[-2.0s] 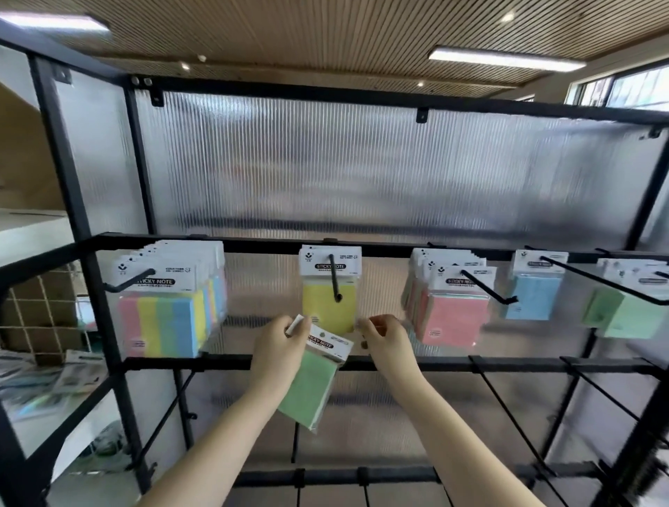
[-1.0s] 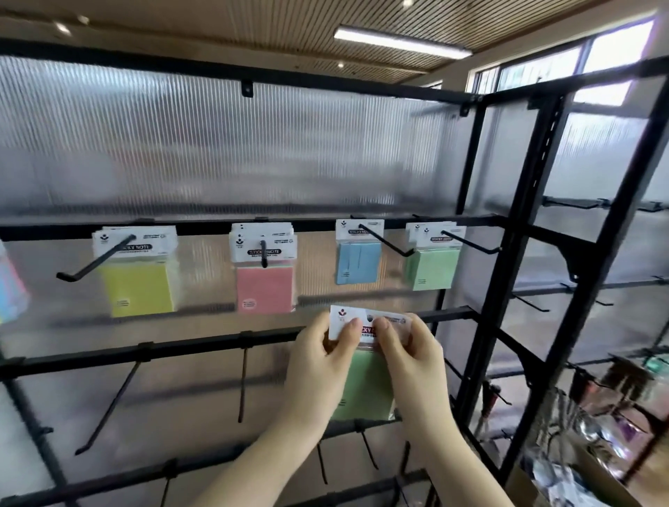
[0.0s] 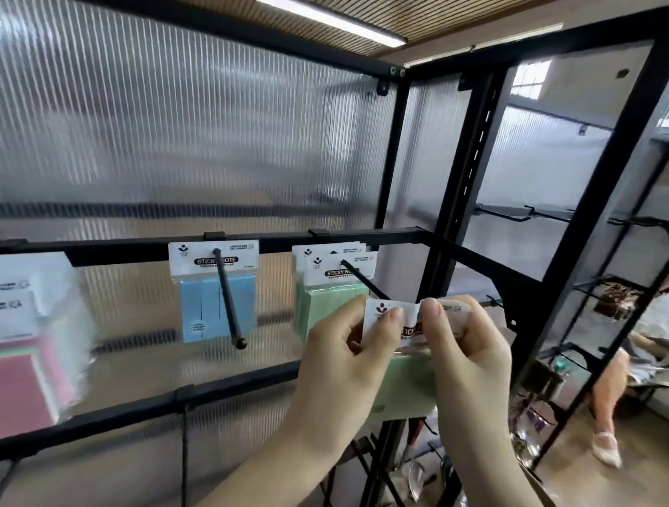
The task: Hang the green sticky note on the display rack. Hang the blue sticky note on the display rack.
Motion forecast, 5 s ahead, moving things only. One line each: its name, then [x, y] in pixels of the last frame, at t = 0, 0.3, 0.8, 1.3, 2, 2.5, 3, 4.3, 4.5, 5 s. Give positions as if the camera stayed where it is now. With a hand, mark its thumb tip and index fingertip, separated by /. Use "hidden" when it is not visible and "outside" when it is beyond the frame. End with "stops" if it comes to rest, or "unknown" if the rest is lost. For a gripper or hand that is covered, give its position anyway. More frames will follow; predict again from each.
green sticky note pack: [408, 364] [404, 357] [347, 306] [332, 296] stops
left hand: [402, 303]/[391, 339] [392, 309]/[388, 329] [326, 301]/[305, 306] [288, 350]/[290, 363] outside unknown
right hand: [423, 300]/[420, 331] [404, 295]/[405, 321] [365, 300]/[374, 293] [341, 336]/[348, 327] outside unknown

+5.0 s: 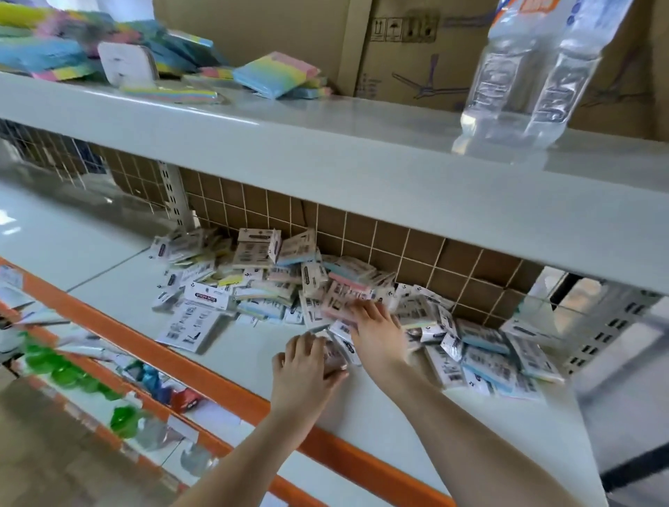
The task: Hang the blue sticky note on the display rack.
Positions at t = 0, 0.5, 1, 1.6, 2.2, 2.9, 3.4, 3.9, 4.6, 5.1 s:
blue sticky note pack: [330, 358] [333, 362] [329, 364] [388, 412] [452, 417] outside hidden hidden hidden hidden
rainbow striped sticky note pack: hidden hidden [397, 359] [447, 411] [564, 448] outside outside hidden hidden hidden
left hand: [347, 362]/[325, 337] [339, 378]/[311, 366] [348, 365]/[331, 360] [381, 382]/[389, 385] [439, 389]/[452, 385] outside unknown
right hand: [354, 330]/[350, 309] [351, 355]/[354, 343] [417, 352]/[412, 350] [468, 438]/[467, 408] [594, 406]/[563, 403] outside outside unknown

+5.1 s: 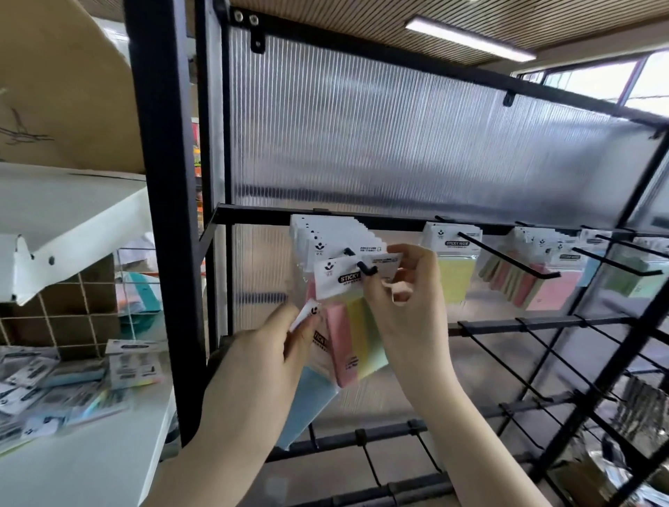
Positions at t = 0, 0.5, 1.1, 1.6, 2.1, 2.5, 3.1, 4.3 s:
blue sticky note pack: [308, 387] [312, 417] [445, 471] [624, 454] outside outside outside [567, 265]
rainbow striped sticky note pack: [356, 319] [336, 307] [299, 285] stops
left hand: [320, 326]/[301, 332] [307, 359]/[288, 384] [418, 409]/[424, 456] [646, 402]/[614, 437] outside outside outside/[664, 272] [576, 317]/[579, 325]
right hand: [361, 271]/[384, 250] [360, 266]/[381, 259] [425, 360]/[423, 373] [636, 398]/[634, 420] outside outside outside [573, 313]/[566, 317]

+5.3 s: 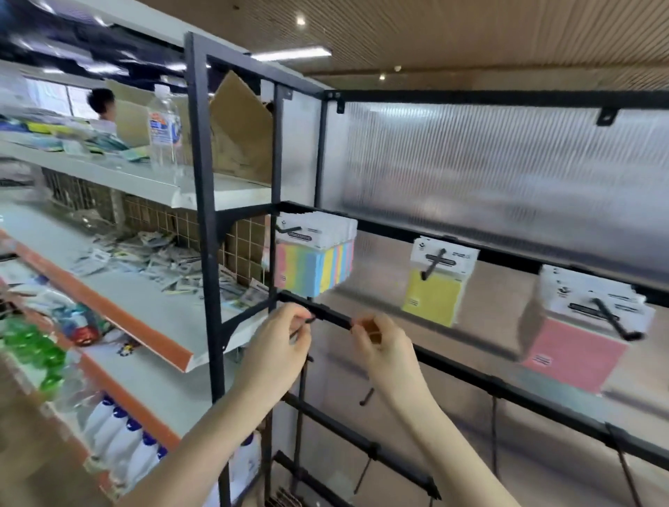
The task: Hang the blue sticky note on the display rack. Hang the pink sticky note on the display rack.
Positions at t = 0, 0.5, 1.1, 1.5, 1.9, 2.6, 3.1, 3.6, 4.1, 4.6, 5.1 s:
rainbow striped sticky note pack: [299, 258] [317, 262] [313, 258] [304, 257] stops
pink sticky note pack: hidden [173, 276] [173, 276] [173, 276] [173, 276] [173, 276] [173, 276] [173, 276] [177, 274] [161, 268] [161, 271]
pink sticky note pack: hidden hidden hidden hidden hidden hidden [202, 271] [202, 271] [205, 278] [193, 271] [187, 295]
left hand: [306, 326]/[312, 316] [298, 291]/[301, 256] [302, 288]/[305, 259] [251, 311]/[260, 309] [146, 332]/[157, 330] [121, 309]/[132, 312] [132, 292]/[140, 292] [163, 278]/[168, 273] [172, 286]/[174, 274] [152, 270]/[159, 274] [156, 273]/[160, 263]
right hand: [356, 325]/[351, 327] [315, 268]/[332, 262] [323, 278]/[334, 286] [261, 318]/[259, 325] [165, 322]/[170, 329] [154, 300]/[153, 303] [161, 288]/[160, 290] [180, 269]/[193, 275] [185, 286]/[198, 278] [182, 278]/[185, 281] [189, 294]/[195, 286]

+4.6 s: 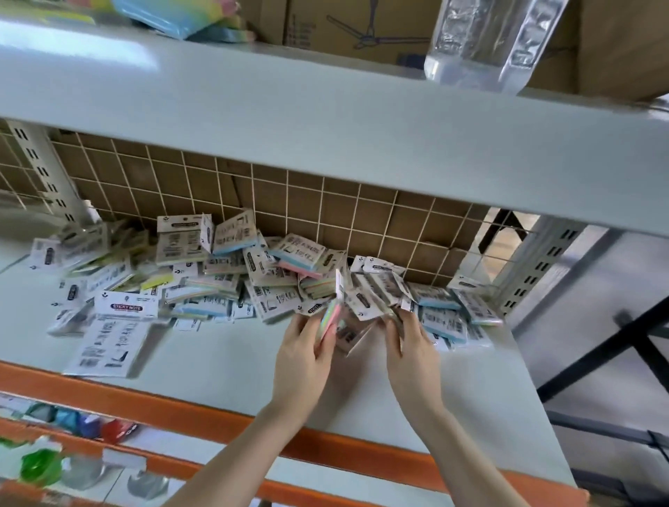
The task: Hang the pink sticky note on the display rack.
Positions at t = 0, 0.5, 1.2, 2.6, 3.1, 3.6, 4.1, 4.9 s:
pink sticky note pack: [332, 310] [334, 317] [344, 344] outside outside outside outside outside
pink sticky note pack: [384, 297] [422, 351] [424, 368] outside outside outside outside outside
left hand: [330, 326]/[325, 322] [329, 325]/[319, 300] [336, 323]/[333, 333] outside outside outside outside outside
right hand: [388, 322]/[387, 322] [452, 359]/[453, 340] [453, 351]/[453, 376] outside outside outside outside outside

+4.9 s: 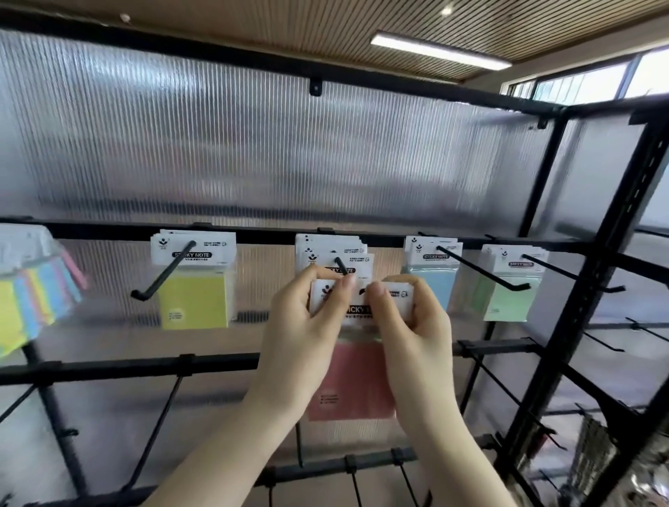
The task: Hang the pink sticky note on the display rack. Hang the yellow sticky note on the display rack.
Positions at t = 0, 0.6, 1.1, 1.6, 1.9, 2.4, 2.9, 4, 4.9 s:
pink sticky note pack: [355, 353] [351, 329] [330, 308] [330, 300] [332, 304] [332, 304] hidden hidden hidden
pink sticky note pack: [360, 351] [353, 327] [333, 305] [332, 297] [334, 300] [334, 300] hidden hidden hidden
left hand: [358, 274]/[363, 288] [338, 282]/[324, 276] [310, 282]/[292, 282] [311, 286]/[300, 316] [267, 343]/[267, 367] [81, 421]/[88, 431] outside outside outside
right hand: [374, 280]/[367, 295] [370, 282]/[385, 272] [359, 290]/[374, 276] [359, 291]/[364, 290] [355, 352]/[350, 355] [197, 398]/[197, 395] outside outside outside

